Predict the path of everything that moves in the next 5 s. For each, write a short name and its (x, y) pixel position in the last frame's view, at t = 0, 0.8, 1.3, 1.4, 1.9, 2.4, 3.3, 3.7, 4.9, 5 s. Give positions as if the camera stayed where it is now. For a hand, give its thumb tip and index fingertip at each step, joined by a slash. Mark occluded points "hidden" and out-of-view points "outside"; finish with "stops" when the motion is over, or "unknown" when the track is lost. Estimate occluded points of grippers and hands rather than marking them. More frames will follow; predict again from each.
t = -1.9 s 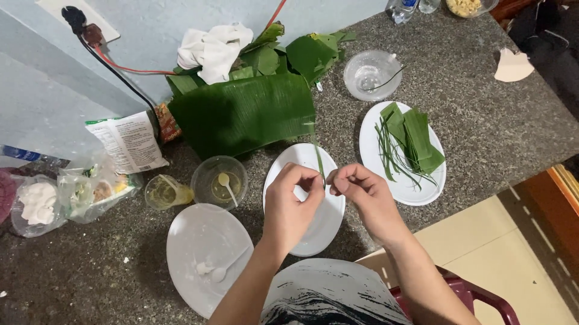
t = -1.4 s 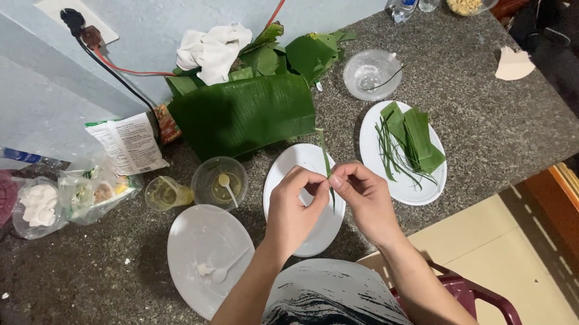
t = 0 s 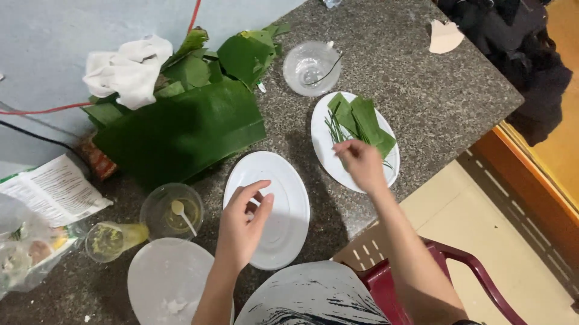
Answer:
narrow banana leaf strip: hidden hidden (352, 157) (342, 166) (289, 209) (268, 227) (279, 226) (279, 228) (286, 219) (287, 221)
left hand: (269, 199)/(271, 184) (272, 196)/(274, 183) (296, 202)/(302, 191) (304, 200)/(307, 190) (284, 204)/(280, 183) (263, 213)/(250, 183) (271, 229)/(278, 221) (271, 227)/(278, 225) (281, 229)/(285, 234) (281, 231)/(283, 238)
right hand: (337, 148)/(333, 153) (353, 170)/(353, 170) (356, 161)/(354, 159) (345, 169)/(343, 171) (294, 222)/(290, 209) (294, 241)/(280, 231) (283, 244)/(277, 236) (286, 245)/(279, 238) (292, 234)/(286, 229) (291, 234)/(285, 229)

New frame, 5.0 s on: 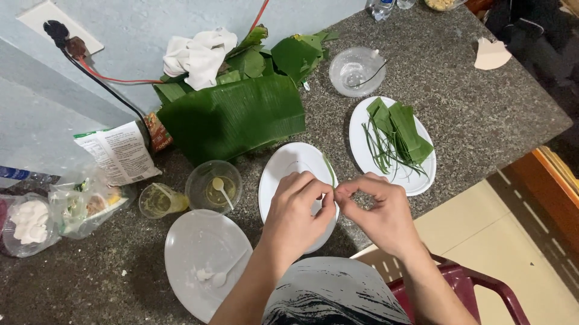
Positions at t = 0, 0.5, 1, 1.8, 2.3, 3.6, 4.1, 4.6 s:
narrow banana leaf strip: (335, 185) (334, 188) (330, 183) (324, 181) (281, 164) (322, 178) (325, 177) (330, 181)
left hand: (328, 193)/(331, 198) (323, 189)/(326, 193) (325, 188)/(326, 194) (317, 188)/(320, 191) (274, 173)/(280, 175) (316, 185)/(321, 197) (319, 189)/(324, 199) (323, 193)/(326, 204)
right hand: (337, 198)/(332, 193) (345, 187)/(337, 183) (335, 184)/(332, 185) (354, 177)/(343, 182) (388, 147)/(383, 147) (330, 166)/(326, 166) (336, 166)/(328, 176) (337, 165)/(331, 171)

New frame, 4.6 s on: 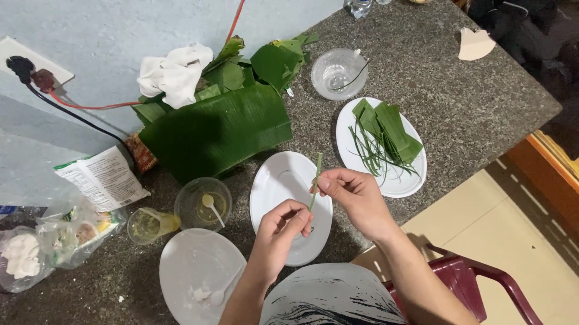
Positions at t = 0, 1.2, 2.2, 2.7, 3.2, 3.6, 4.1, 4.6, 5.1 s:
narrow banana leaf strip: hidden hidden hidden (368, 157) (312, 172) (303, 187) (315, 192) (315, 198) (306, 191)
left hand: (306, 213)/(310, 223) (316, 217)/(316, 223) (307, 208)/(309, 213) (313, 206)/(316, 212) (309, 179)/(315, 176) (303, 193)/(307, 196) (309, 197)/(311, 203) (308, 203)/(309, 209) (302, 200)/(305, 204)
right hand: (319, 182)/(314, 188) (337, 172)/(330, 182) (369, 153)/(369, 159) (367, 158)/(363, 157) (324, 195)/(318, 189) (318, 208)/(311, 200) (319, 202)/(318, 197) (321, 205)/(320, 201) (315, 203)/(313, 192)

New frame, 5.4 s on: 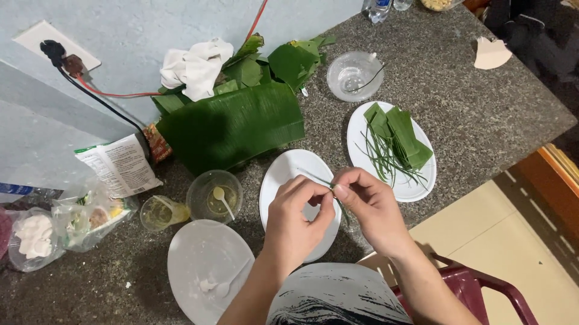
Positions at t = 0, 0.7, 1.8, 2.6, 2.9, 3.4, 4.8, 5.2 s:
narrow banana leaf strip: (331, 186) (291, 180) hidden hidden hidden hidden hidden hidden
narrow banana leaf strip: hidden hidden hidden (384, 168) (381, 168) (318, 183) (332, 195) (332, 190)
left hand: (327, 196)/(330, 201) (292, 188)/(294, 203) (329, 200)/(328, 193) (341, 203)/(343, 198) (345, 206)/(347, 201) (319, 178)/(326, 181) (326, 192)/(327, 195) (326, 189)/(325, 192)
right hand: (336, 187)/(335, 193) (394, 143)/(393, 144) (386, 176)/(385, 177) (382, 175)/(386, 172) (384, 178)/(382, 176) (329, 208)/(335, 203) (333, 192)/(331, 191) (332, 191)/(334, 193)

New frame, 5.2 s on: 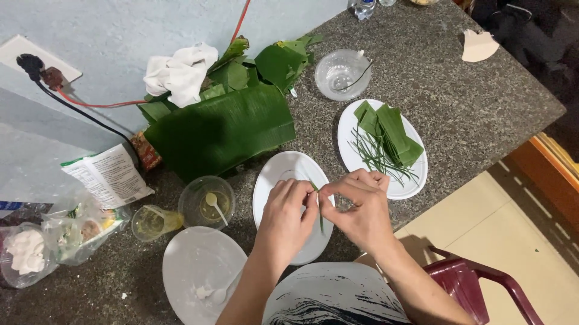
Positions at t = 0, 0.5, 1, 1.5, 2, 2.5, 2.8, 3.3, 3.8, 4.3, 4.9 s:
narrow banana leaf strip: (318, 194) (316, 186) (318, 187) (307, 191) (329, 188) (386, 167) hidden hidden hidden hidden hidden
narrow banana leaf strip: hidden hidden hidden hidden hidden hidden hidden (387, 164) (401, 163) (378, 180) (325, 167)
left hand: (312, 192)/(312, 196) (311, 189)/(313, 192) (310, 195)/(313, 196) (306, 194)/(309, 201) (329, 192)/(330, 194) (299, 193)/(302, 186) (309, 194)/(313, 188) (320, 196)/(325, 192) (331, 200)/(339, 197) (355, 187)/(367, 180) (331, 175)/(343, 174)
right hand: (318, 195)/(320, 197) (320, 194)/(320, 191) (360, 161)/(353, 170) (371, 146)/(370, 153) (334, 201)/(332, 213) (389, 176)/(382, 173) (376, 179)/(377, 179) (390, 169)/(387, 167) (420, 156)/(406, 157) (382, 190)/(382, 171) (342, 200)/(338, 189)

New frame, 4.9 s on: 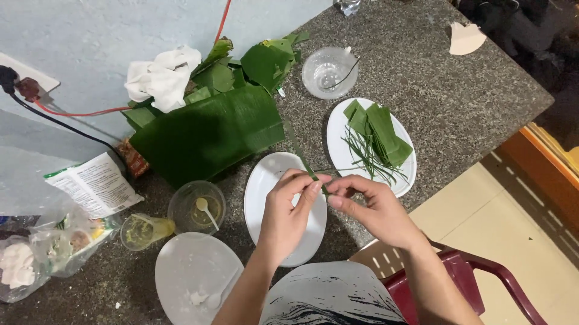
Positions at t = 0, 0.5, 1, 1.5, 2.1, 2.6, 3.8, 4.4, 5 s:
narrow banana leaf strip: (309, 171) (324, 192) (321, 182) (324, 181) (323, 183) (330, 190) (300, 185) (311, 185) hidden
left hand: (315, 180)/(328, 178) (312, 184)/(317, 182) (315, 188)/(318, 188) (320, 190)/(321, 187) (318, 190)/(321, 192) (324, 192)/(327, 194) (283, 183)/(284, 182) (311, 192)/(312, 190) (305, 193)/(304, 182)
right hand: (328, 203)/(323, 192) (331, 205)/(327, 203) (330, 209)/(325, 206) (335, 214)/(329, 211) (335, 212)/(326, 209) (332, 197)/(332, 192) (380, 160)/(375, 170) (334, 174)/(319, 185) (350, 179)/(356, 162)

